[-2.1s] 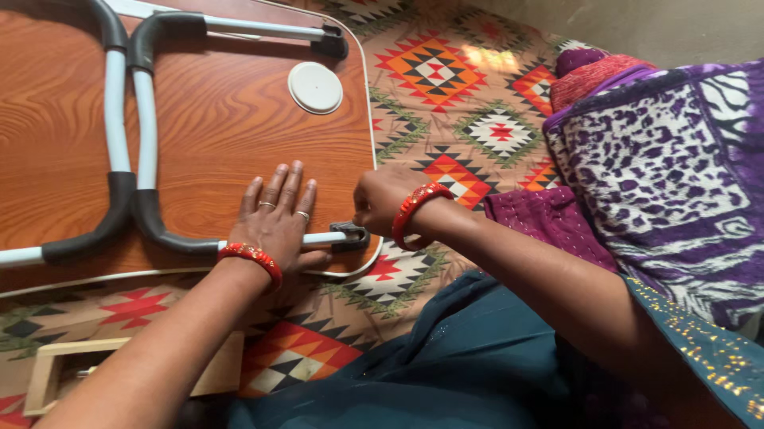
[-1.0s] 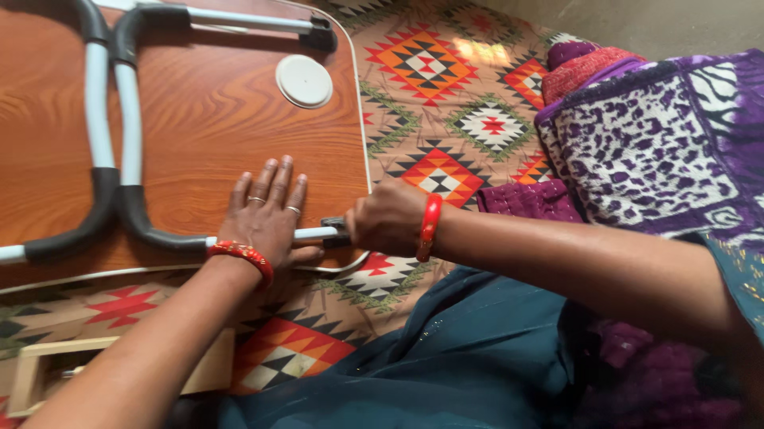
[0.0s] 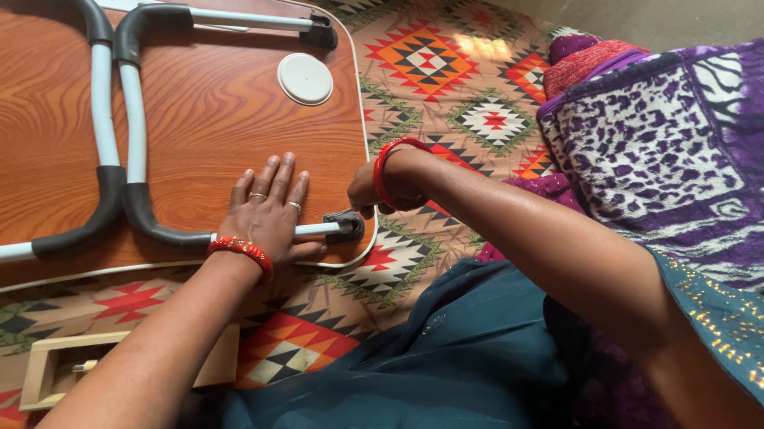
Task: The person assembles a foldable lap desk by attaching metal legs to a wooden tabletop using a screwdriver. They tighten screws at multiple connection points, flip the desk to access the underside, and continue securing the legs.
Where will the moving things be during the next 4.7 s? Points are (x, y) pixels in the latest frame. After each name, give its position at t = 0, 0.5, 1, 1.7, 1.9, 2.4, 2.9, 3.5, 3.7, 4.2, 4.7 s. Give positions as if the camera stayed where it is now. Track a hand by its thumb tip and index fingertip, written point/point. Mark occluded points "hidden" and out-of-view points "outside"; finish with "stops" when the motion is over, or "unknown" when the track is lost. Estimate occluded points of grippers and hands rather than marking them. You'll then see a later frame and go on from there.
right hand: (367, 211)/(374, 215) (357, 229)/(368, 223) (365, 220)/(375, 220) (368, 213)/(367, 214) (360, 213)/(366, 218) (358, 229)/(366, 221) (370, 215)/(375, 214) (361, 222)/(367, 221) (366, 214)/(373, 218) (362, 223)/(359, 206) (362, 203)/(362, 199)

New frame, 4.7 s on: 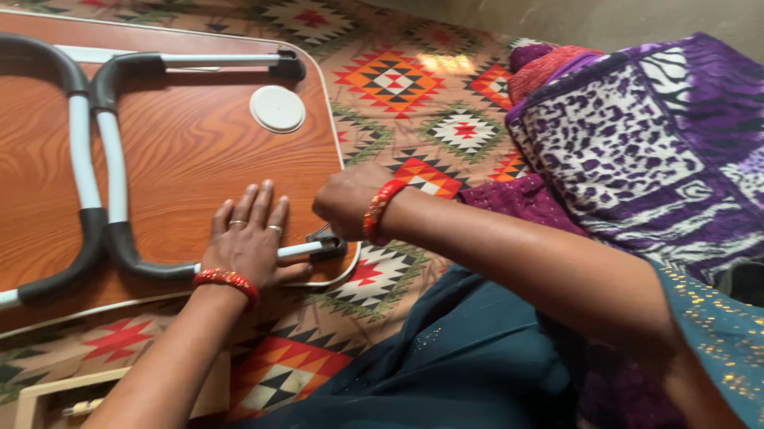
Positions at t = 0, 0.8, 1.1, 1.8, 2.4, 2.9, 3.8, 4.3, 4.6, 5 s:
right hand: (339, 225)/(339, 221) (343, 225)/(346, 223) (343, 226)/(347, 226) (324, 251)/(330, 245) (327, 244)/(331, 227) (338, 228)/(342, 228) (342, 228)/(345, 225) (342, 228)/(346, 226) (340, 227)/(343, 226) (336, 231)/(340, 228)

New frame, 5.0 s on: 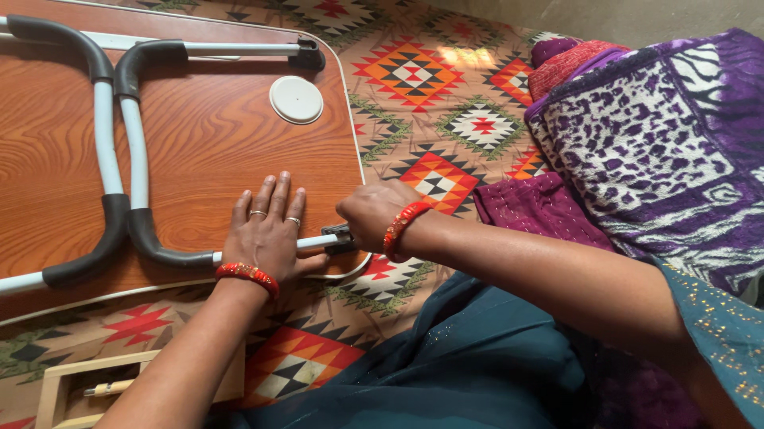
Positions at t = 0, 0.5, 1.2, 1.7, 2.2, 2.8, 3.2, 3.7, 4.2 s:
black-handled screwdriver: (347, 223) (351, 225) hidden hidden hidden hidden (350, 226) (380, 213) (385, 209)
left hand: (325, 261)/(297, 186) (326, 262)/(299, 187) (328, 261)/(300, 185) (326, 260)/(299, 186) (326, 259)/(300, 185) (325, 262)/(301, 188) (322, 257)/(300, 183) (330, 259)/(298, 201) (351, 251)/(305, 181)
right hand: (353, 224)/(357, 222) (359, 224)/(364, 229) (363, 228)/(368, 224) (358, 230)/(369, 231) (361, 228)/(366, 221) (351, 244)/(362, 246) (371, 239)/(362, 231) (388, 217)/(382, 207) (392, 209)/(386, 203)

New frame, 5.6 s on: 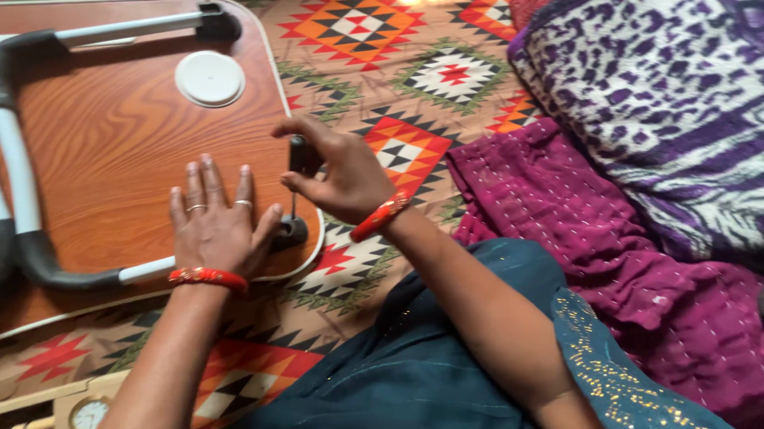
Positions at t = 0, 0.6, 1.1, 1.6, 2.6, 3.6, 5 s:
black-handled screwdriver: (295, 173) (298, 175) (301, 175) (310, 172) (314, 161) (309, 158) (302, 159)
right hand: (284, 178)/(280, 137) (283, 174)/(302, 143) (300, 177)/(291, 147) (292, 178)/(311, 150) (299, 150)/(323, 140) (290, 145)/(324, 146) (290, 167)/(305, 158)

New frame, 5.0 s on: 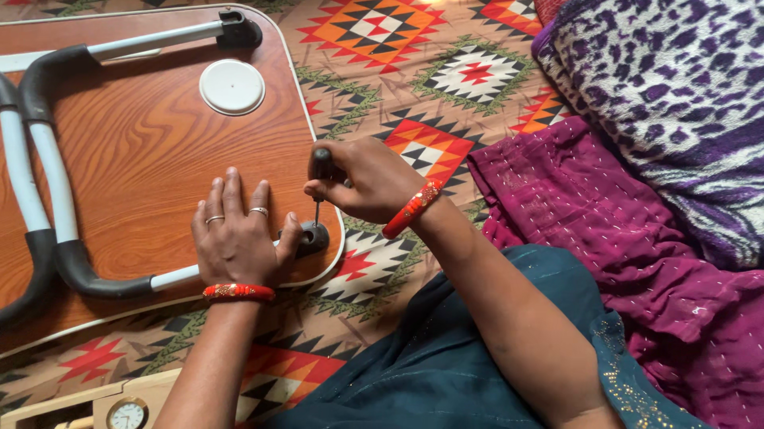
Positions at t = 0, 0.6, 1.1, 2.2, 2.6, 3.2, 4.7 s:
black-handled screwdriver: (320, 181) (309, 186) (323, 169) (371, 207) (365, 217) (366, 214) (354, 227)
left hand: (292, 216)/(261, 183) (288, 220)/(259, 185) (287, 214)/(260, 187) (286, 211)/(265, 192) (285, 212)/(262, 196) (284, 215)/(261, 198) (265, 216)/(258, 201)
right hand: (308, 190)/(323, 179) (294, 203)/(288, 182) (316, 172)/(329, 144) (375, 211)/(369, 204) (360, 222)/(364, 220) (372, 222)/(363, 212) (359, 234)/(356, 223)

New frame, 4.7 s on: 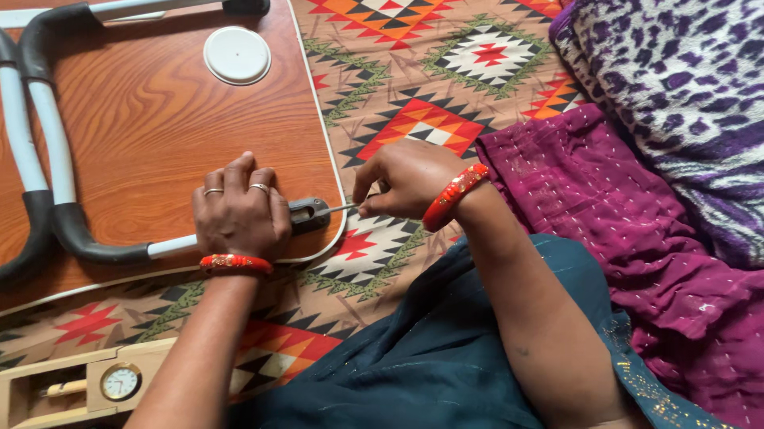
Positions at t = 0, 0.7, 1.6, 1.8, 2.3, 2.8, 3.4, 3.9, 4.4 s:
black-handled screwdriver: (362, 204) (275, 225) hidden hidden hidden (368, 224) (368, 226) (347, 221) (340, 222)
U-shaped metal desk leg with black corners: (56, 142) (23, 160) outside outside outside outside outside (126, 4) outside
left hand: (274, 191)/(269, 175) (114, 232)/(56, 230) (150, 170)/(59, 133) (260, 151)/(169, 77) (399, 153)/(340, 42) (342, 142)/(358, 145) (195, 130)/(270, 175) (132, 95)/(218, 135) (127, 105)/(226, 161)
right hand: (366, 211)/(363, 200) (268, 238)/(283, 224) (315, 256)/(304, 242) (315, 250)/(324, 236) (331, 216)/(328, 178) (369, 232)/(372, 224) (373, 236)/(373, 224) (352, 228)/(353, 221) (350, 224)/(350, 224)

